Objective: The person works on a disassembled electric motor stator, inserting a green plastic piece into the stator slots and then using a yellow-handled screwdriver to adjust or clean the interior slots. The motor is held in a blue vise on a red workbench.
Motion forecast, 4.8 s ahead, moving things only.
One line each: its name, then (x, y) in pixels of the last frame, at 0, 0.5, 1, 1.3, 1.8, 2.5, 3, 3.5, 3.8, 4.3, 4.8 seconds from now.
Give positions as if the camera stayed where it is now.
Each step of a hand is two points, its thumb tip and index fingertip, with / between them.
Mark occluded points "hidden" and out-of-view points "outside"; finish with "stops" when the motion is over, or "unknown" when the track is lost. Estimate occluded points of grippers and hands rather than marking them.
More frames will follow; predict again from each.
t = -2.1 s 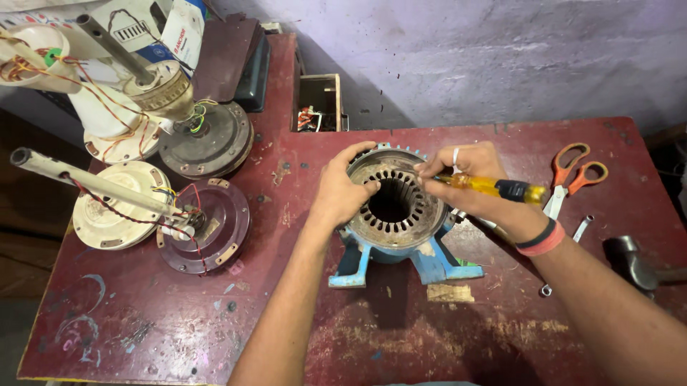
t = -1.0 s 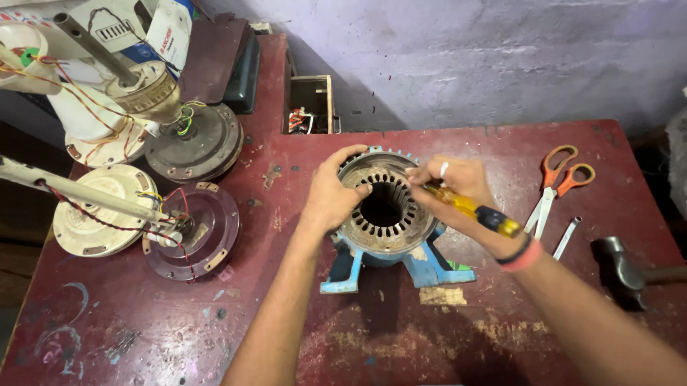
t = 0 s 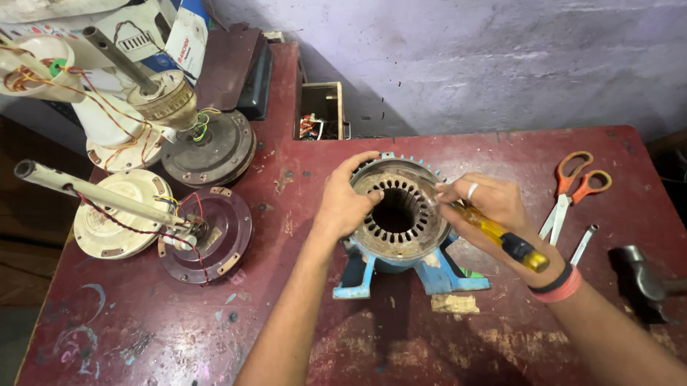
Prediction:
yellow-handled screwdriver: (485, 226) (558, 250) (522, 244) (536, 289) (505, 289) (487, 282) (508, 274) (500, 276) (471, 275) (469, 284) (422, 177)
left hand: (378, 193)/(375, 154) (378, 193)/(376, 152) (350, 180)/(370, 145) (342, 187)/(359, 153) (348, 195)/(361, 165) (349, 172)/(365, 165) (353, 184)/(357, 169) (366, 240)/(356, 204) (364, 254)/(356, 212) (362, 195)/(352, 169) (362, 201)/(372, 164)
right hand: (435, 202)/(442, 197) (483, 205)/(490, 211) (523, 235)/(539, 237) (539, 266)/(549, 261) (524, 294)/(536, 287) (515, 282)/(527, 274) (501, 257)/(515, 259) (447, 264)/(441, 254) (425, 263)/(428, 254) (425, 266)/(425, 259) (400, 225)/(394, 221)

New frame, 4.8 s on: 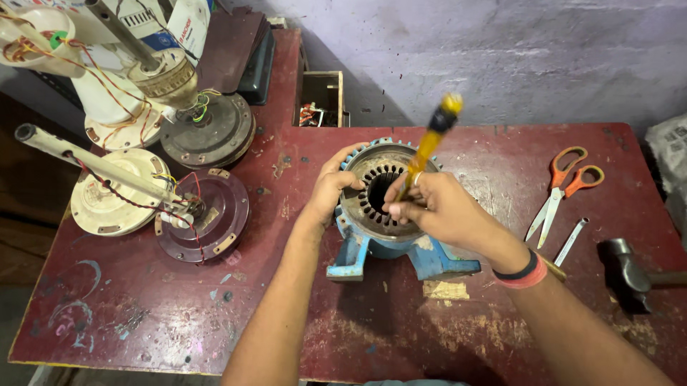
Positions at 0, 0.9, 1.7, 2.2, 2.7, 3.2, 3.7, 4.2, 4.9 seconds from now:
yellow-handled screwdriver: (421, 159) (411, 159) (419, 156) (417, 155) (407, 160) (508, 178) (449, 285) (454, 258) (448, 264)
left hand: (356, 184)/(369, 147) (353, 181)/(365, 144) (357, 176)/(365, 147) (358, 165)/(363, 146) (355, 162)/(361, 147) (351, 161)/(357, 149) stops
right hand: (395, 210)/(390, 205) (392, 198)/(391, 191) (390, 202)/(391, 195) (390, 201)/(389, 196) (387, 207)/(384, 204) (427, 174)/(430, 170) (397, 249)/(398, 241) (397, 245)/(389, 234) (394, 238)/(399, 233)

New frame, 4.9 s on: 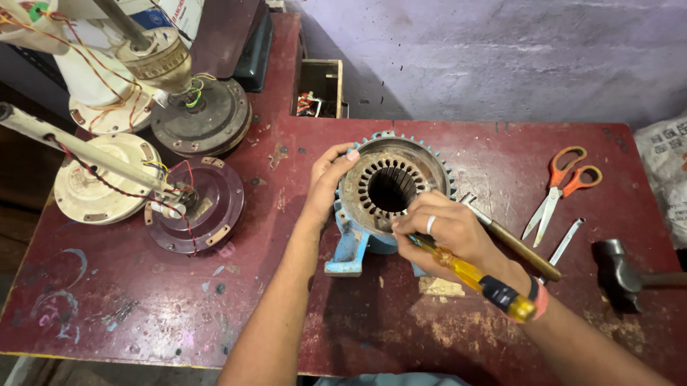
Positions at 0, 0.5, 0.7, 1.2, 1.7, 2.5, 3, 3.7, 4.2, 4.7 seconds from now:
yellow-handled screwdriver: (455, 265) (452, 268) (469, 224) (438, 143) (428, 142) (429, 145) (417, 143) (411, 153) (404, 148) (412, 159)
right hand: (399, 237)/(405, 232) (399, 235)/(402, 228) (403, 206)/(399, 196) (399, 187)/(399, 182) (390, 185)/(399, 177) (386, 188)/(396, 181) (385, 189)/(394, 180) (383, 194)/(391, 182) (375, 187)/(386, 178) (368, 198)/(377, 195)

